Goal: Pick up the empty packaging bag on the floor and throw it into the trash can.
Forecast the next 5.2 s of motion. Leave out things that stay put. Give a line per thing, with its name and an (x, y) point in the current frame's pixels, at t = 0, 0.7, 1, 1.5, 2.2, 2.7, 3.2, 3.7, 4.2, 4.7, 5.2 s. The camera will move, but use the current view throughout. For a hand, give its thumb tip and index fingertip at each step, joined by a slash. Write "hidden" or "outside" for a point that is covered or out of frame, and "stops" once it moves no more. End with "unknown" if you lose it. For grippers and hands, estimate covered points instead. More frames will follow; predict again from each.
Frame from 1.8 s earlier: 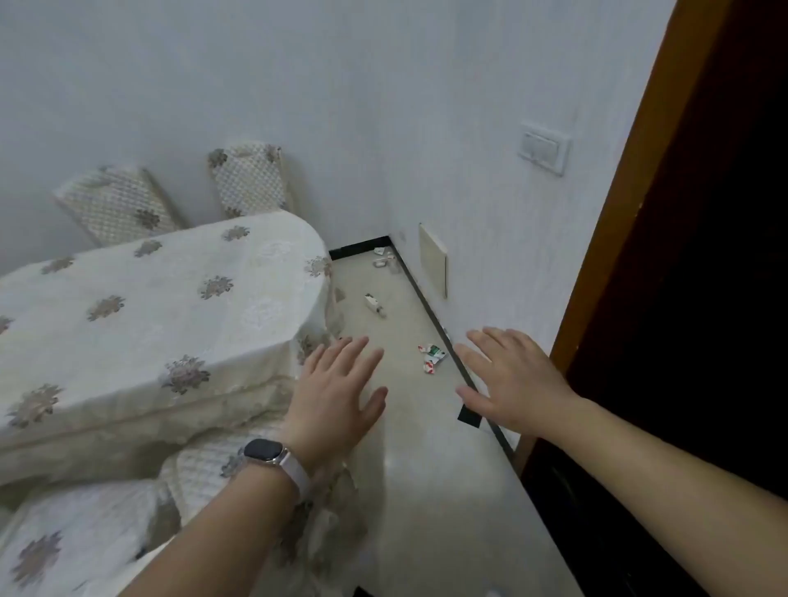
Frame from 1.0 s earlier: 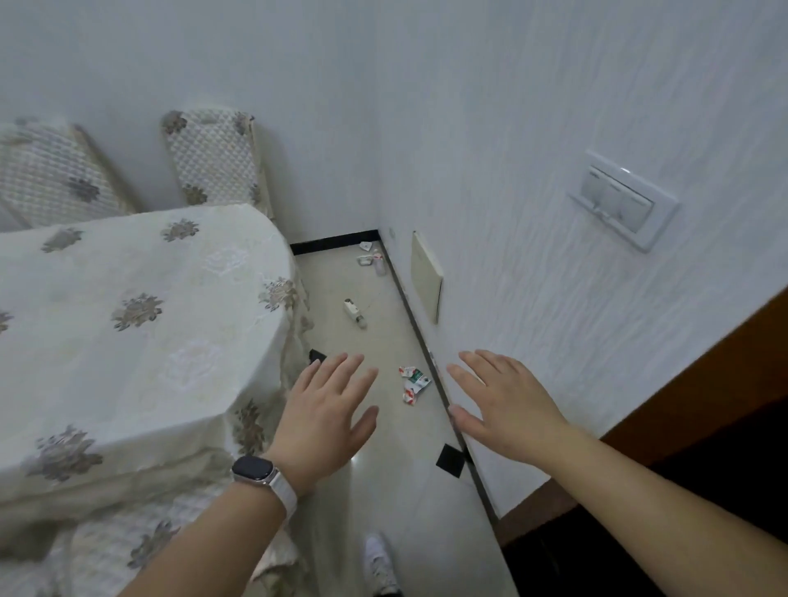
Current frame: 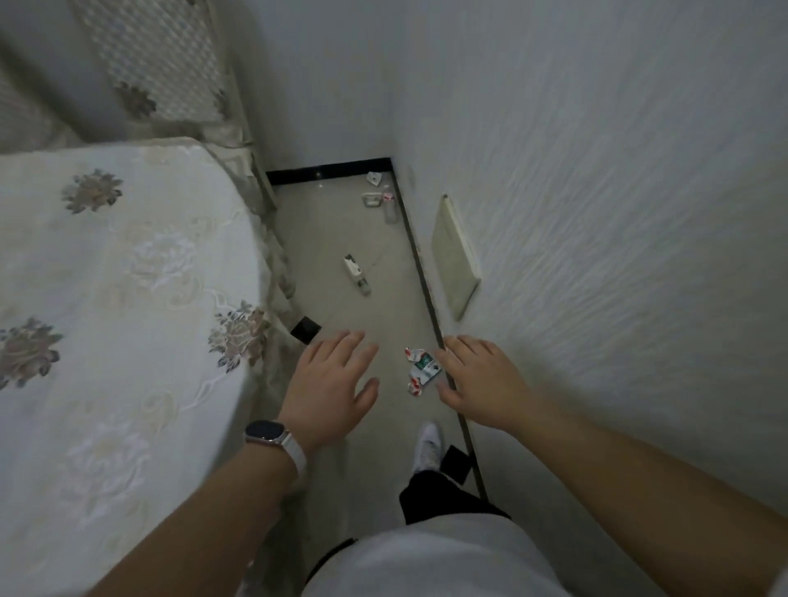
green, white and orange crumpled packaging: (424, 372) (424, 372) (424, 372) (424, 372) (419, 376) (422, 376) (424, 373) (423, 368) (423, 352) (414, 313) (384, 262)
small orange and white wrapper: (414, 354) (414, 354) (414, 354) (414, 354) (414, 354) (414, 354) (424, 345) (421, 345) (415, 331) (391, 283) (349, 233)
left hand: (374, 382)/(370, 352) (409, 330)/(406, 319) (407, 361)/(406, 348) (411, 390)/(414, 378) (408, 392)/(410, 387) (406, 384)/(407, 383) (420, 358)/(421, 346) (414, 348)/(413, 349) (409, 332)/(408, 335) (386, 289)/(386, 292) (346, 240)/(350, 246)
right hand: (443, 384)/(445, 359) (435, 340)/(439, 327) (429, 355)/(433, 347) (422, 373)/(428, 361) (427, 369)/(425, 362) (431, 370)/(431, 369) (434, 368)/(433, 366) (433, 364)/(432, 363) (432, 350)/(430, 349) (425, 310)/(423, 310) (398, 255)/(395, 254)

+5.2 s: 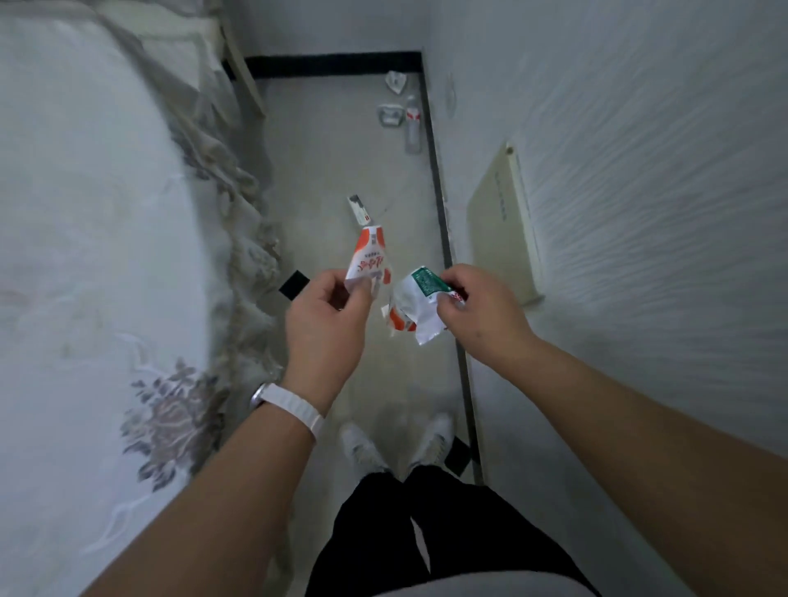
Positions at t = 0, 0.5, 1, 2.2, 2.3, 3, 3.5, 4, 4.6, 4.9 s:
green, white and orange crumpled packaging: (419, 303) (313, 284) (163, 241) outside outside hidden hidden hidden hidden hidden
small orange and white wrapper: (368, 259) outside outside hidden hidden hidden hidden hidden hidden hidden
left hand: (361, 276)/(368, 289) (154, 277)/(178, 299) (15, 289)/(21, 311) unknown
right hand: (443, 293)/(438, 290) (351, 263)/(337, 257) (184, 208)/(167, 205) outside outside unknown

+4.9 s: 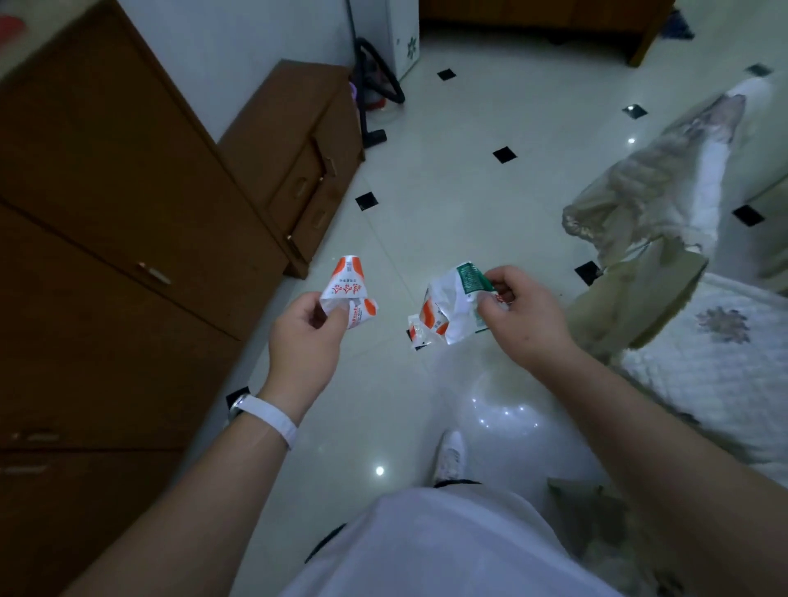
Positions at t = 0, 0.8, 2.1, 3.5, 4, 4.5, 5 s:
green, white and orange crumpled packaging: (449, 305) (457, 114) outside outside outside outside outside
small orange and white wrapper: (348, 292) (379, 89) outside outside outside outside outside
left hand: (342, 303)/(346, 306) (374, 98)/(376, 96) outside outside outside outside outside
right hand: (485, 298)/(480, 289) (477, 110)/(476, 105) outside outside outside outside outside

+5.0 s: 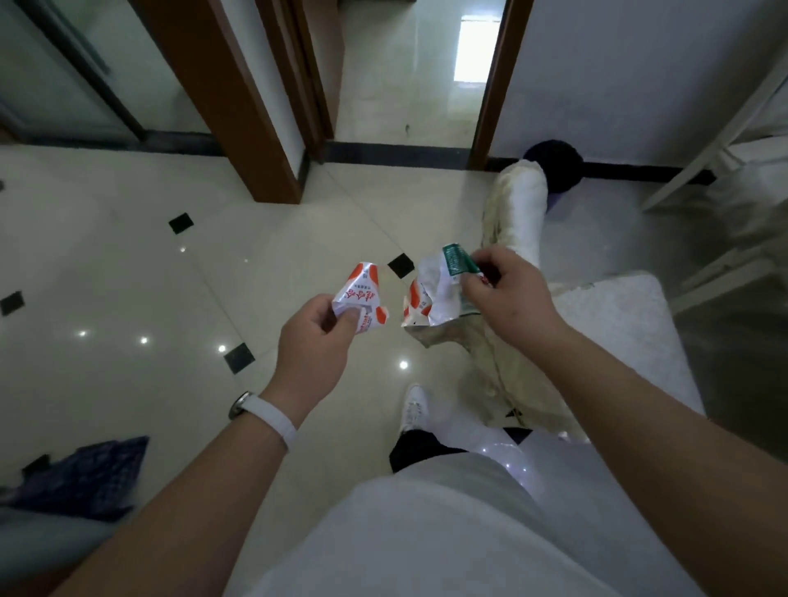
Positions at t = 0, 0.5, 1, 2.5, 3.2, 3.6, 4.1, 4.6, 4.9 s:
green, white and orange crumpled packaging: (438, 288) (448, 126) (456, 29) outside (625, 21) (593, 107) (568, 146) (597, 99) (597, 99)
small orange and white wrapper: (361, 297) (387, 127) (408, 25) outside (599, 36) (571, 113) (552, 155) hidden hidden
left hand: (353, 308)/(359, 313) (381, 134)/(385, 135) (401, 31)/(404, 28) outside (594, 35)/(589, 37) (568, 112)/(563, 113) (548, 153)/(548, 155) (586, 103)/(590, 105) (625, 54)/(631, 58)
right hand: (469, 275)/(467, 270) (474, 134)/(471, 129) (483, 57)/(483, 51) (648, 6)/(648, 5) (625, 55)/(627, 60) (591, 131)/(593, 132) (569, 165)/(572, 171) (608, 122)/(610, 133) (647, 64)/(650, 84)

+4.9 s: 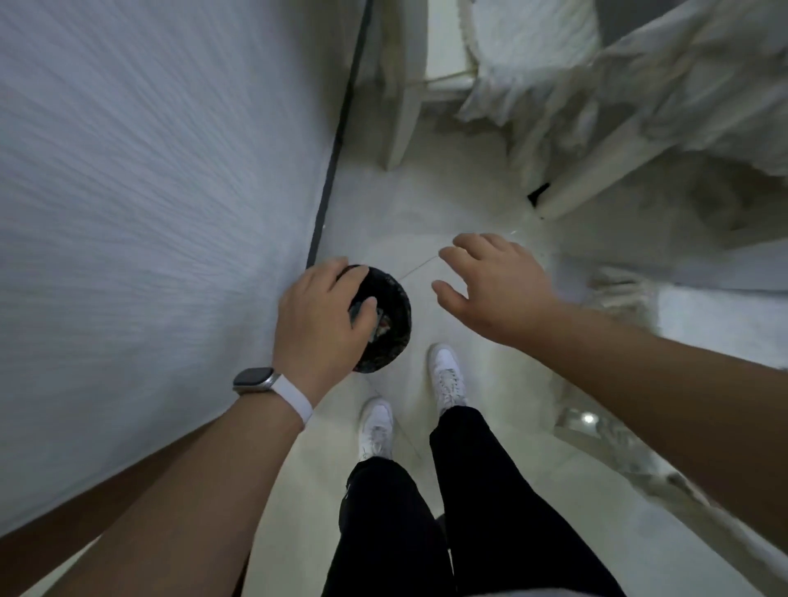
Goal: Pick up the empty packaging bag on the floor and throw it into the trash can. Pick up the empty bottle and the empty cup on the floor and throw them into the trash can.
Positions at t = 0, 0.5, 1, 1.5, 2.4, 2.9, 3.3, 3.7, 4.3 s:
left hand: (368, 300)/(360, 273) (653, 416)/(647, 339) outside unknown
right hand: (439, 280)/(452, 262) outside outside unknown

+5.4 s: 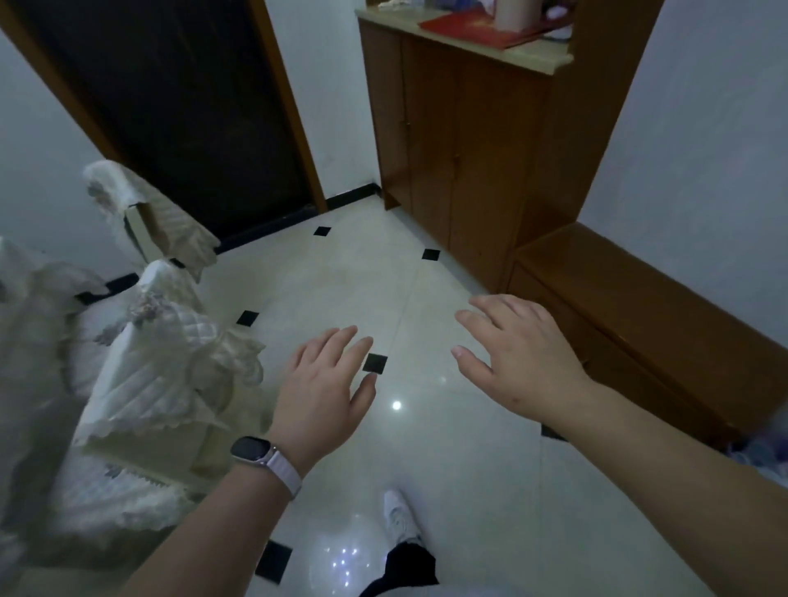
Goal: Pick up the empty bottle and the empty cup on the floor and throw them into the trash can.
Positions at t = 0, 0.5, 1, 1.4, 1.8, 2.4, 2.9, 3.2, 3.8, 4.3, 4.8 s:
left hand: (366, 376)/(362, 347) (306, 240)/(304, 222) (295, 165)/(287, 155) (282, 130)/(272, 123) (257, 110)/(250, 106) (203, 96)/(196, 92) (179, 85)/(172, 84) (141, 94)/(131, 92) (48, 121)/(36, 123) (1, 143)/outside outside
right hand: (460, 350)/(466, 325) (359, 231)/(368, 225) (340, 151)/(343, 153) (322, 111)/(323, 119) (292, 103)/(297, 109) (225, 83)/(226, 87) (193, 67)/(191, 74) (153, 73)/(149, 82) (56, 97)/(52, 103) (5, 121)/(2, 128) outside

